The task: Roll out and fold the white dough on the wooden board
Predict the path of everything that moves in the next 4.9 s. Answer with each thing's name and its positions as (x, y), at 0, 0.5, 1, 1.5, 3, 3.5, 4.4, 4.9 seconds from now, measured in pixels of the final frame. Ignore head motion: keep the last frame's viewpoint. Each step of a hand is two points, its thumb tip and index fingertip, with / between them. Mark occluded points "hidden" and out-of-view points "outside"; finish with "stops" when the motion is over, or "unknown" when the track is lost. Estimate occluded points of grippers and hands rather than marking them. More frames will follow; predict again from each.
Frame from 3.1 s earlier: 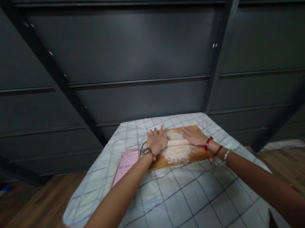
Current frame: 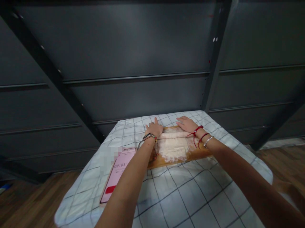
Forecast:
flour-covered rolling pin: (174, 135) (172, 135) (172, 135) (172, 135) (175, 141) (174, 134) (174, 142) (173, 134)
left hand: (160, 126)/(155, 119) (160, 127)/(156, 119) (160, 127)/(156, 119) (159, 127)/(155, 119) (160, 137)/(160, 126) (158, 126)/(155, 117) (160, 138)/(159, 130) (159, 127)/(156, 120)
right hand: (176, 123)/(174, 122) (178, 138)/(172, 135) (179, 139)/(173, 138) (178, 141)/(174, 142) (186, 139)/(184, 134) (180, 124)/(181, 120) (184, 140)/(181, 135) (178, 126)/(177, 122)

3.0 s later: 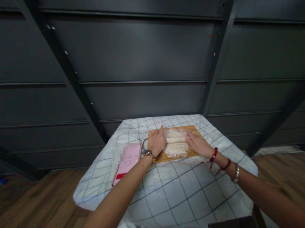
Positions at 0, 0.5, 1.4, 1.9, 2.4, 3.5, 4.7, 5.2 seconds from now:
flour-covered rolling pin: (176, 140) (174, 134) (175, 141) (174, 134) (174, 139) (174, 135) (169, 141) (170, 142)
left hand: (163, 135)/(163, 126) (161, 127)/(158, 118) (163, 136)/(161, 130) (162, 127)/(158, 121) (163, 131)/(162, 124) (164, 132)/(162, 126) (158, 137)/(158, 128) (159, 138)/(157, 128)
right hand: (186, 138)/(184, 134) (180, 126)/(181, 122) (184, 139)/(181, 135) (178, 127)/(178, 123) (179, 131)/(177, 128) (178, 128)/(177, 126) (171, 144)/(169, 143) (173, 146)/(169, 143)

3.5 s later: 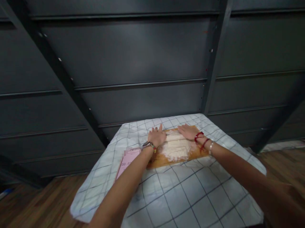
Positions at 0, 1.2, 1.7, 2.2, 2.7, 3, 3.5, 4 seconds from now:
flour-covered rolling pin: (175, 137) (170, 145) stops
left hand: (164, 135)/(162, 128) (158, 141)/(158, 131) stops
right hand: (179, 130)/(178, 128) (172, 148)/(170, 147) (174, 150)/(170, 147) (174, 150)/(169, 147) (175, 149)/(170, 150) (174, 151)/(173, 153) (178, 139)/(170, 140) (172, 148)/(171, 150)

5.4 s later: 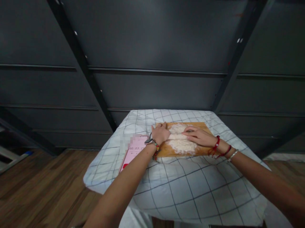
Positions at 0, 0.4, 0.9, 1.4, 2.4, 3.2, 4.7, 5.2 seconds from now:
left hand: (167, 131)/(167, 124) (167, 131)/(168, 126) (167, 131)/(168, 125) (167, 131)/(169, 126) (167, 131)/(168, 125) (168, 124)/(164, 120) (167, 116)/(166, 112) (169, 123)/(168, 116)
right hand: (187, 139)/(181, 136) (188, 140)/(181, 138) (189, 139)/(183, 135) (190, 141)/(183, 139) (193, 138)/(186, 134) (189, 133)/(197, 137) unknown

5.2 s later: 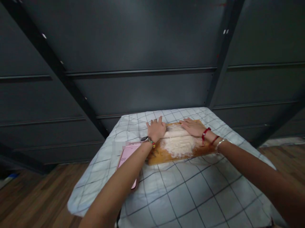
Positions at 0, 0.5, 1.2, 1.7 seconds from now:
left hand: (163, 125)/(161, 118) (166, 126)/(167, 121) (166, 129)/(167, 117) (167, 126)/(166, 116)

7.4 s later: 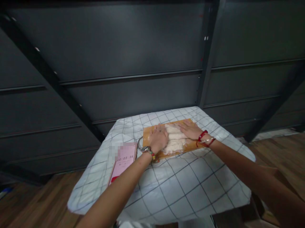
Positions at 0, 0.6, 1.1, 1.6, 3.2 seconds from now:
left hand: (168, 135)/(165, 128) (163, 126)/(161, 123) (163, 131)/(160, 122) (163, 135)/(161, 125) (162, 128)/(159, 120)
right hand: (181, 130)/(179, 125) (180, 130)/(176, 125) (177, 128)/(178, 121) (181, 132)/(178, 126) (177, 124)/(176, 120)

